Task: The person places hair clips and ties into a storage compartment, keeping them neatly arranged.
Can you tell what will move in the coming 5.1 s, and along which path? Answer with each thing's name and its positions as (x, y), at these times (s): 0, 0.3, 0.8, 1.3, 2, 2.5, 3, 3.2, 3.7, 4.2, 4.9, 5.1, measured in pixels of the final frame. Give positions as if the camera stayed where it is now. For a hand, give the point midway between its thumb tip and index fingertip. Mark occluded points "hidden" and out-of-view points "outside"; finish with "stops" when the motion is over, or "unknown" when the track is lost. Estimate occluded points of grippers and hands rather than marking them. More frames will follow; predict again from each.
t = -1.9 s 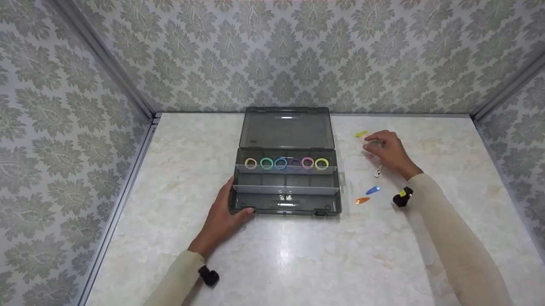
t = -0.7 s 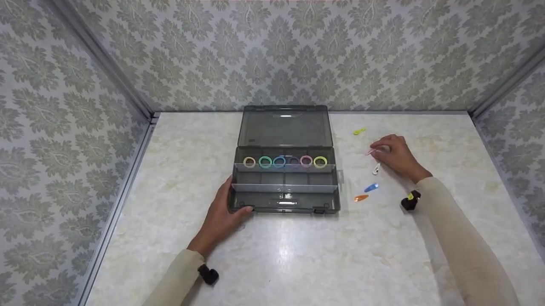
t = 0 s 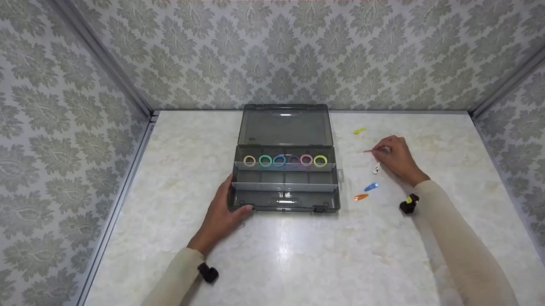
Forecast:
pink hair clip: (370, 151) (370, 151) (366, 153) (365, 155) (359, 155) (354, 154) (345, 154) (339, 156) (326, 158) (316, 160) (305, 164) (302, 165)
right hand: (368, 150) (368, 150) (365, 154) (363, 155) (358, 155) (353, 154) (343, 154) (338, 155) (326, 158) (314, 162) (305, 165) (302, 165)

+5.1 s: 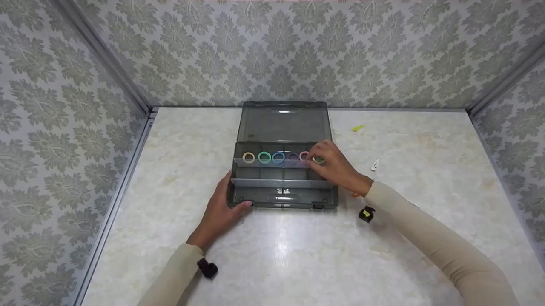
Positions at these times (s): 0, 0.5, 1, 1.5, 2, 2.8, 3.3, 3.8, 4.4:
pink hair clip: (301, 162) (291, 164) (283, 167) (274, 170) (266, 170) (252, 172) (247, 172) stops
right hand: (301, 161) (291, 163) (283, 165) (273, 166) (264, 167) (249, 168) (243, 168) (240, 168) (245, 168)

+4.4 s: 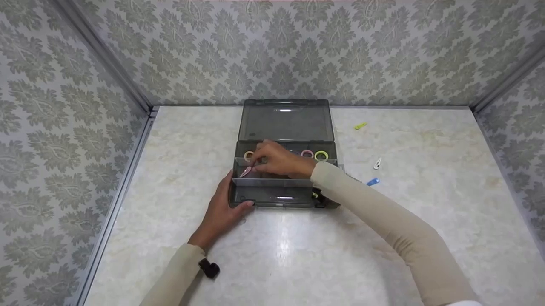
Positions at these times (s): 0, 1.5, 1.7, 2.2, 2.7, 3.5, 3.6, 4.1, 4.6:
right hand: (247, 167) (307, 166) (318, 167) (341, 175) (358, 183) (370, 180) stops

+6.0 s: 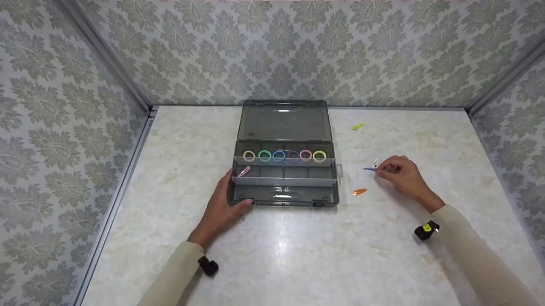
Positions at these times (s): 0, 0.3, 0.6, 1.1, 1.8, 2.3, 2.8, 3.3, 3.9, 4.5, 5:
blue hair clip: (370, 168) (366, 163) (360, 160) (346, 156) (324, 156) (310, 157) (297, 158) (288, 160) (275, 164) (263, 169) (258, 171)
right hand: (371, 169) (367, 164) (361, 160) (347, 156) (324, 155) (310, 155) (298, 155) (288, 157) (275, 162) (263, 166) (256, 167)

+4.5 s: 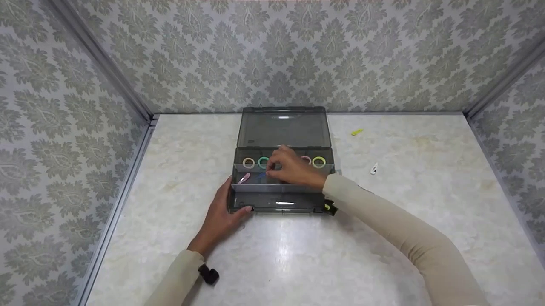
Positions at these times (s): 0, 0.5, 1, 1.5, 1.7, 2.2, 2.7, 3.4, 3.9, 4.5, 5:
blue hair clip: (262, 176) (257, 178) (256, 179) (252, 182) stops
right hand: (262, 173) (256, 174) (254, 176) (250, 179) (249, 179) (259, 171) (273, 169) (294, 165) (312, 165) (335, 163) (353, 161)

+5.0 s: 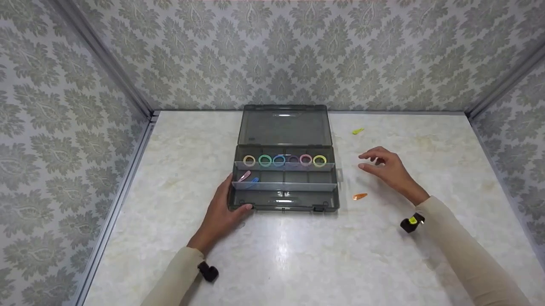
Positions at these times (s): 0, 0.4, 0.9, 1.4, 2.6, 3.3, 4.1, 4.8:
white patterned hair clip: (375, 168) (375, 168) (375, 168) (376, 167) (375, 166) (375, 166) (365, 162) (350, 164)
right hand: (354, 160) (363, 162) (369, 164) (371, 164) (369, 166) (368, 166) (359, 162) (344, 164)

